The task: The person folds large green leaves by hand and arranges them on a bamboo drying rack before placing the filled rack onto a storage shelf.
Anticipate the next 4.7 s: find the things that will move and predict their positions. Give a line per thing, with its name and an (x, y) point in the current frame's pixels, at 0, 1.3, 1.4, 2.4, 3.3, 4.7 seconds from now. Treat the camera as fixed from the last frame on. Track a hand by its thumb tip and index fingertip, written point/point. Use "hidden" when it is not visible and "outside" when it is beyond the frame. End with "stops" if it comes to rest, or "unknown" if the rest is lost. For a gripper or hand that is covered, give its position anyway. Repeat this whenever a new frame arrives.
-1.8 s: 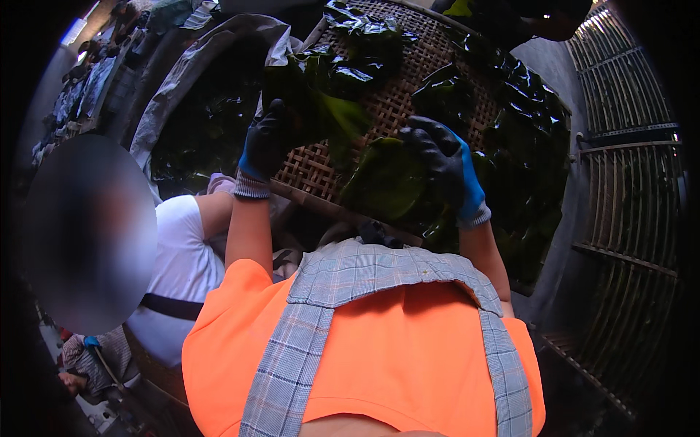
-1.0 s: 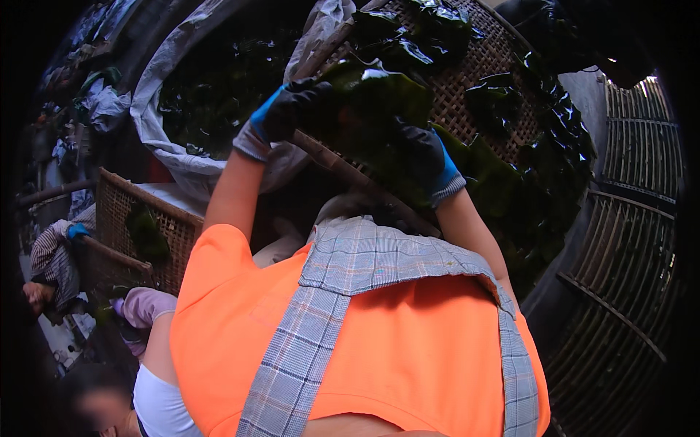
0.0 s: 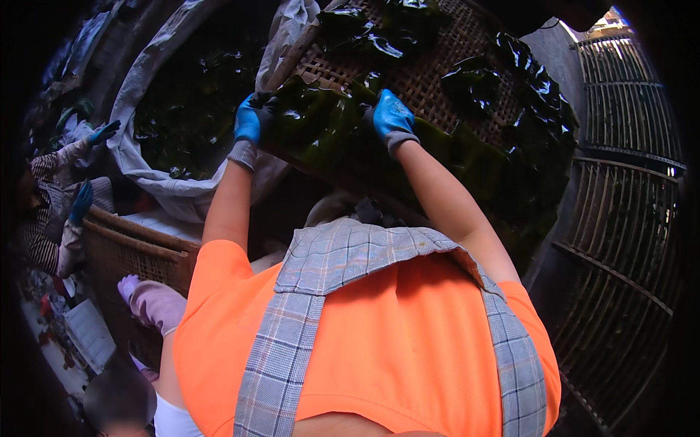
large green leaf: (312, 122) (324, 134) stops
large green leaf: hidden (410, 104) (411, 103) (495, 106) (472, 143) (471, 142)
left hand: (276, 100)/(273, 95) (401, 131)/(412, 121) (396, 117)/(413, 120) (436, 108)/(425, 86) (464, 138)/(472, 135) (449, 122)/(459, 128)
right hand: (361, 107)/(380, 98) (402, 113)/(402, 100) (400, 114)/(402, 102) (496, 143)/(511, 134) (497, 163)/(490, 138) (488, 153)/(481, 138)

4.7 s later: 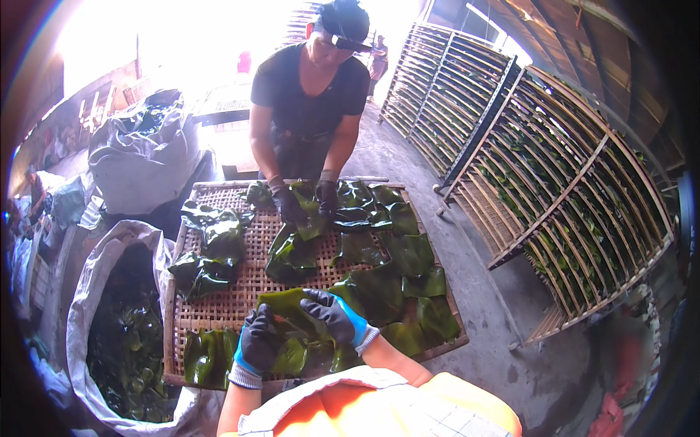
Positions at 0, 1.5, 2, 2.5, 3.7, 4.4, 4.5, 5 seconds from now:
large green leaf: (290, 308) (191, 340) (182, 328) stops
left hand: (265, 308)/(275, 307) (181, 327)/(185, 326) (178, 314)/(182, 305) (182, 309)/(176, 291) (172, 331)/(156, 327) (234, 263)/(221, 249) (235, 263)/(219, 248) (232, 230)/(217, 235)
right hand: (306, 305)/(297, 299) (257, 322)/(251, 320) (269, 324)/(264, 321) (268, 328)/(263, 323) (330, 315)/(323, 312) (327, 314)/(322, 309) (333, 314)/(329, 307) (341, 320)/(338, 314)

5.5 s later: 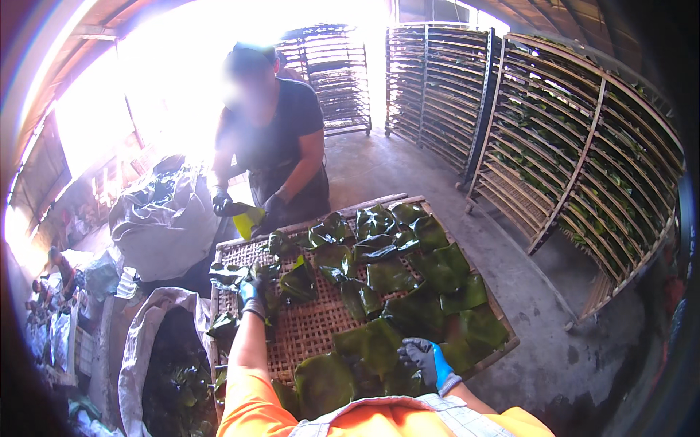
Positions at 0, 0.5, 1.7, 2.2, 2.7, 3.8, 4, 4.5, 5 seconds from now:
large green leaf: (262, 282) (243, 291) (367, 336) (356, 346) (375, 349) (331, 321) (321, 321) stops
large green leaf: hidden hidden hidden hidden hidden hidden hidden (224, 298) (327, 337)
left hand: (262, 274)/(257, 275) (236, 279)/(236, 270) (352, 354)/(345, 337) (324, 343)/(337, 340) (355, 342)/(370, 342) (312, 324)/(308, 318) (286, 315)/(260, 309) (226, 308)/(227, 301) (322, 359)/(304, 346)
right hand: (408, 345)/(404, 342) (388, 311)/(382, 303) (384, 316)/(375, 305) (383, 318)/(376, 310) (388, 335)/(376, 330) (343, 307)/(345, 295) (358, 312)/(357, 302) (368, 320)/(363, 309) (347, 320)/(335, 319)

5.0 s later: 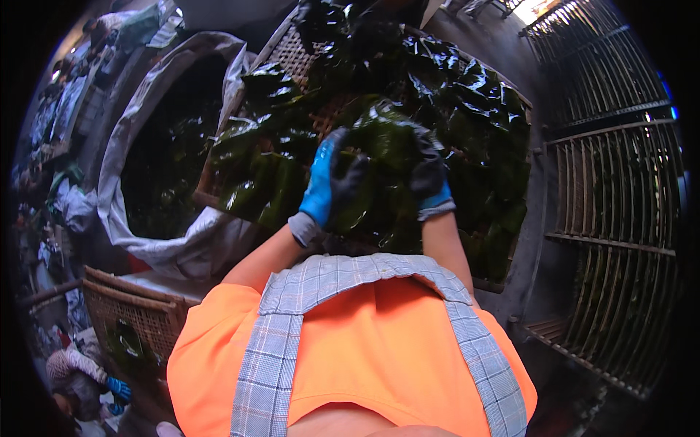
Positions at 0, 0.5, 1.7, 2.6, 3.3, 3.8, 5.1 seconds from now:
large green leaf: (381, 142) (352, 150) (322, 132) (322, 132) hidden hidden hidden
large green leaf: hidden (268, 93) (264, 87) (267, 84) (352, 123) (365, 136) (270, 109)
left hand: (364, 161)/(355, 135) (342, 125)/(349, 120) (254, 66)/(246, 61) (242, 61)/(247, 57) (306, 95)/(341, 84) (330, 128)/(360, 112) (251, 79)/(250, 72)
right hand: (414, 140)/(403, 130) (373, 132)/(368, 124) (382, 151)/(383, 142) (392, 161)/(391, 149) (405, 139)/(403, 113) (420, 148)/(395, 129) (288, 125)/(280, 125)

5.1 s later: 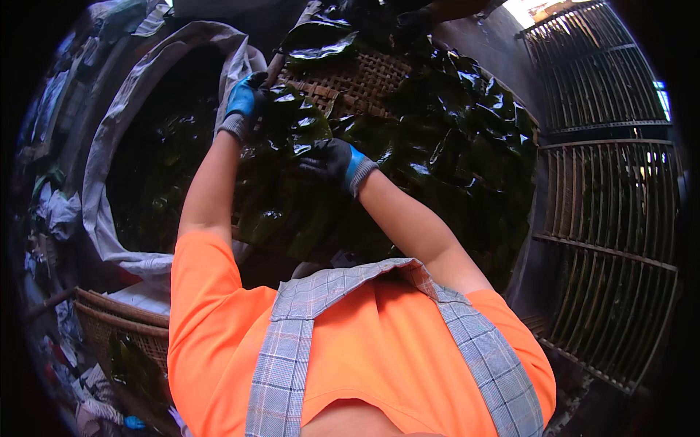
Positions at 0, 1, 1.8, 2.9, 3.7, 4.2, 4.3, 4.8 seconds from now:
large green leaf: hidden hidden hidden (180, 228) (330, 120) (429, 204) (429, 203) (399, 178)
left hand: (266, 85)/(263, 76) (413, 231)/(412, 219) (213, 232)/(208, 225) (180, 239)/(179, 233) (311, 183)/(315, 182) (398, 218)/(404, 212) (395, 211)/(408, 201) (383, 179)/(395, 161)
right hand: (314, 144)/(304, 144) (467, 244)/(466, 231) (362, 180)/(359, 165) (407, 164)/(413, 157) (333, 154)/(327, 140) (461, 187)/(455, 167) (467, 186)/(459, 161) (457, 165)/(468, 128)

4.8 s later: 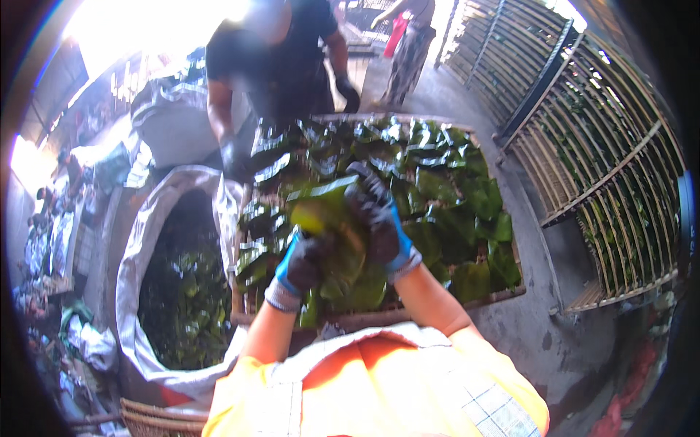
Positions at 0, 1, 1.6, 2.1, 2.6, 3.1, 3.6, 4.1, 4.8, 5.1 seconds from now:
large green leaf: (334, 229) (360, 240) (175, 291) (225, 259) (229, 251) (238, 254) (214, 256) (274, 138) (308, 139) (301, 130)
woven bamboo tray: (372, 213) (372, 213) (378, 221) (380, 209) (368, 210) (364, 196) stops
left hand: (326, 236)/(331, 221) (339, 256)/(351, 238) (208, 292)/(209, 284) (229, 261)/(232, 257) (240, 248)/(243, 250) (245, 251)/(247, 248) (205, 240)/(211, 238) (264, 142)/(261, 129) (287, 125)/(290, 130) (290, 131)/(296, 131)
right hand: (360, 199)/(360, 170) (382, 235)/(368, 226) (478, 300)/(474, 294) (457, 304)/(450, 303) (433, 269)/(428, 265) (271, 189)/(275, 172) (309, 159)/(309, 149) (288, 144)/(278, 136) (325, 123)/(315, 124) (311, 119)/(301, 118)

